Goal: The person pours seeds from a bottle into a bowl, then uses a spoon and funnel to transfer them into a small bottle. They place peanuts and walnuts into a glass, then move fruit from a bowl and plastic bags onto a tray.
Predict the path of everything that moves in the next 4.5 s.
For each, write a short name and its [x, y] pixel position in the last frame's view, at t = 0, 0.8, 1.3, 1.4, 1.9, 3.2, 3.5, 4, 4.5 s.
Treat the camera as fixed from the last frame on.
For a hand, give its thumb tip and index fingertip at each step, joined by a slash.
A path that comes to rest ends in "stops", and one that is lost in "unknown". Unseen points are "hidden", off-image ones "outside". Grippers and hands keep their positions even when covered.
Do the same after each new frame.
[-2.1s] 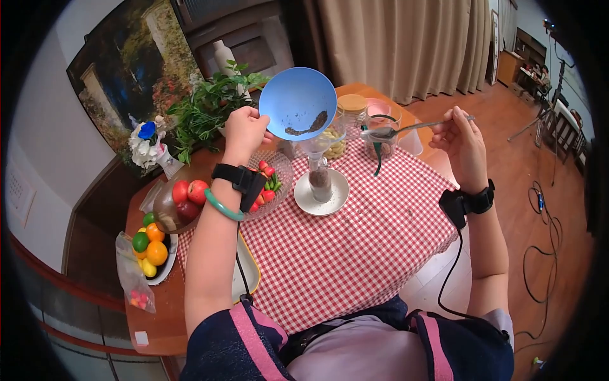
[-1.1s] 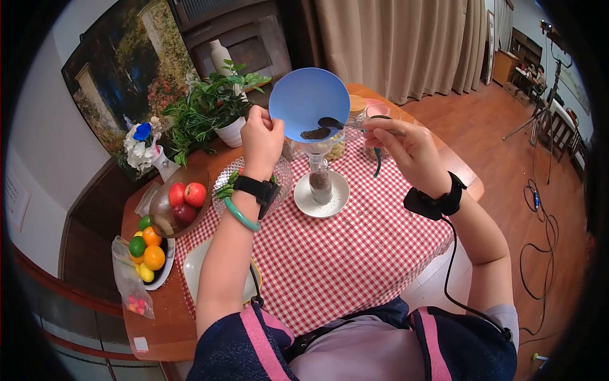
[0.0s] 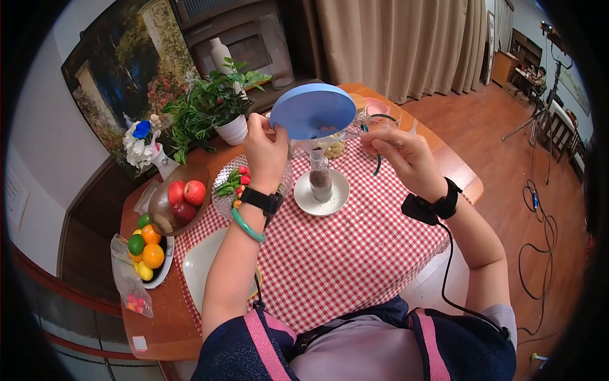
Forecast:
blue bowl: [313, 111] [309, 111] [292, 172] [309, 208] [332, 248] stops
metal spoon: [354, 132] [356, 133] [394, 160] [388, 181] [353, 238] stops
small swing-top glass bottle of seeds: [321, 179] [321, 179] [321, 179] [321, 179] [321, 179] [332, 178] [334, 175] [320, 177] [317, 181]
small translucent funnel: [317, 145] [317, 145] [317, 145] [317, 145] [317, 145] [317, 144] [316, 137] [303, 140] [305, 146]
white bowl: [322, 193] [322, 193] [322, 193] [322, 193] [322, 193] [322, 193] [338, 190] [371, 166] [368, 167]
left hand: [280, 123]/[271, 127] [274, 123]/[265, 126] [257, 183]/[256, 176] [274, 211]/[274, 204] [302, 238]/[296, 230] [327, 173]/[323, 168] [327, 166]/[324, 163] [315, 169]/[311, 162] [317, 175]/[312, 169]
right hand: [378, 145]/[366, 139] [391, 139]/[377, 134] [452, 148]/[434, 150] [440, 165]/[423, 169] [385, 220]/[372, 225] [348, 185]/[347, 183] [357, 183]/[355, 183] [388, 162]/[385, 156] [384, 162]/[381, 155]

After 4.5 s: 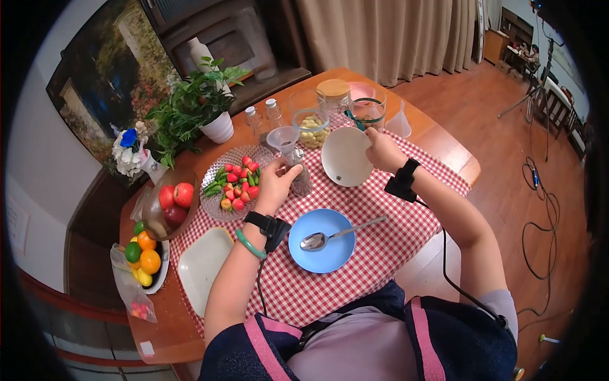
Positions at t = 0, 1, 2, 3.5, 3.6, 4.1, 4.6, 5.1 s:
white bowl: [347, 156] [254, 108] [342, 180] hidden hidden hidden hidden hidden
left hand: [299, 167]/[295, 162] [264, 198]/[257, 185] [288, 186]/[278, 174] [293, 222]/[291, 220] [294, 223]/[293, 220] [294, 223]/[290, 216] [282, 206]/[277, 199] [237, 220]/[240, 216]
right hand: [370, 148]/[367, 141] [316, 79]/[304, 62] [377, 158]/[375, 160] [346, 207]/[341, 218] [350, 200]/[345, 213] [349, 169]/[346, 171] [298, 144]/[293, 127] [295, 144]/[296, 137]

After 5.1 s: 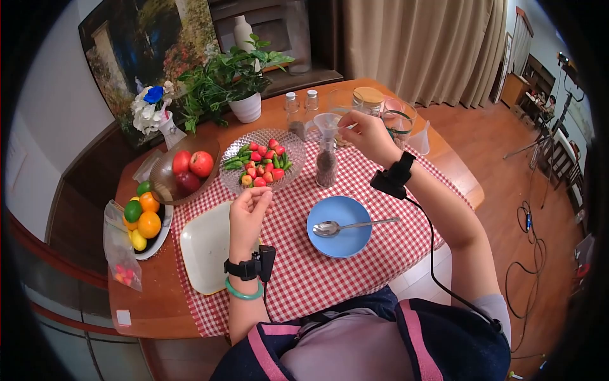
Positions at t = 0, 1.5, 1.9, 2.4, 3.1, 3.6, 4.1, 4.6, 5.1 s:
small translucent funnel: [328, 125] [330, 118] [330, 119] [360, 116] [441, 156] stops
left hand: [269, 194]/[270, 191] [269, 199]/[270, 197] [270, 200]/[271, 197] [270, 200]/[271, 198] [279, 201]/[280, 198] [312, 166]/[308, 158] [331, 153]/[321, 136] [328, 157]/[323, 142] [330, 153]/[318, 132]
right hand: [341, 133]/[342, 127] [346, 131]/[346, 124] [348, 130]/[347, 123] [377, 120]/[376, 119] [446, 163]/[440, 164] [440, 165]/[440, 173] [361, 150]/[358, 156] [338, 137]/[333, 139] [336, 134]/[331, 131]

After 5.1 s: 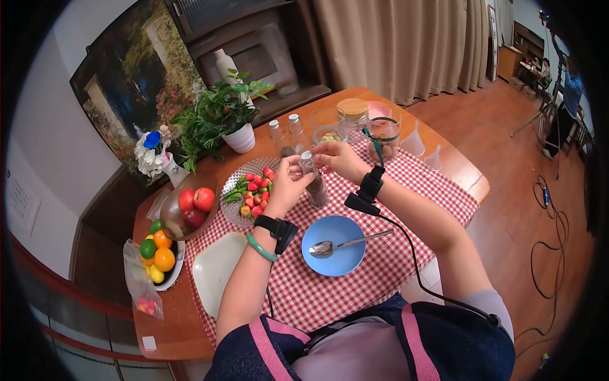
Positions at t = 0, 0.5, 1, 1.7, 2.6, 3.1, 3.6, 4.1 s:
small swing-top glass bottle of seeds: [315, 185] [314, 185] [313, 185] [313, 185] [314, 185] [313, 186] [327, 176] [397, 154]
left hand: [313, 176]/[301, 158] [305, 165]/[298, 150] [300, 164]/[299, 152] [301, 155]/[303, 157] [304, 155]/[306, 151] [304, 157]/[302, 152] [296, 166]/[284, 160] [299, 178]/[290, 169]
right hand: [316, 157]/[312, 154] [309, 156]/[308, 151] [307, 161]/[305, 152] [307, 154]/[311, 158] [312, 163]/[310, 170] [316, 172]/[305, 165] [320, 163]/[325, 153] [389, 136]/[398, 132]

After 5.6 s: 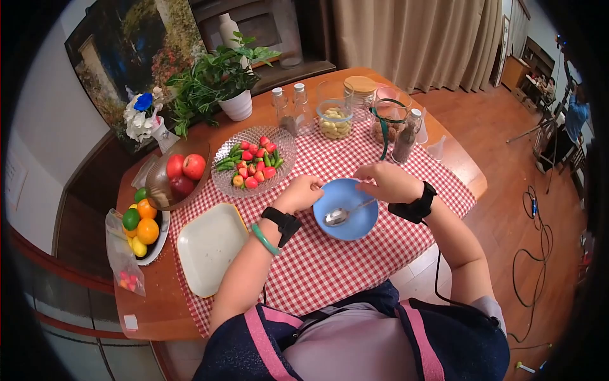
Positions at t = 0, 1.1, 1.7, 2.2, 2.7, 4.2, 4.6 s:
blue bowl: [345, 209] [402, 177] stops
metal spoon: [357, 208] [404, 165] stops
left hand: [323, 193]/[324, 190] [356, 167]/[359, 172] [294, 156]/[304, 152] [237, 168]/[285, 149] [221, 179]/[274, 150] [230, 164]/[234, 162] [220, 183]/[225, 181]
right hand: [360, 187]/[358, 179] [345, 162]/[344, 157] [326, 191]/[327, 190] [358, 192]/[359, 184] [323, 198]/[325, 193] [373, 173]/[375, 166] [342, 152]/[346, 149]

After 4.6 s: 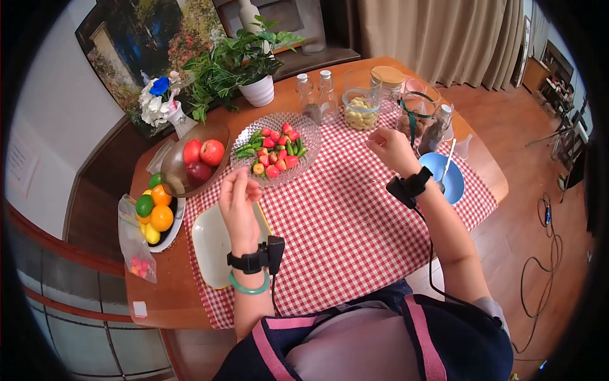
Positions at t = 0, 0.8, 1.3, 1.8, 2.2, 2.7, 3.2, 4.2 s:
glass with light blue ribbon: [362, 102] [362, 102] [362, 102] [362, 102] [359, 107] [328, 112] [247, 154] [256, 147]
peanuts in shells: [361, 115] [361, 115] [361, 115] [361, 115] [358, 118] [321, 131] [238, 171] [269, 153]
left hand: [241, 173]/[246, 170] [251, 191]/[253, 186] [247, 191]/[251, 188] [245, 191]/[249, 187] [244, 191]/[248, 189] [248, 191]/[247, 184] [217, 191]/[221, 183] [206, 196]/[204, 180]
right hand: [370, 145]/[373, 142] [327, 146]/[325, 149] [333, 151]/[331, 154] [351, 89]/[363, 69] [349, 96]/[355, 94] [325, 85]/[334, 91] [263, 117]/[264, 130] [286, 109]/[282, 122]

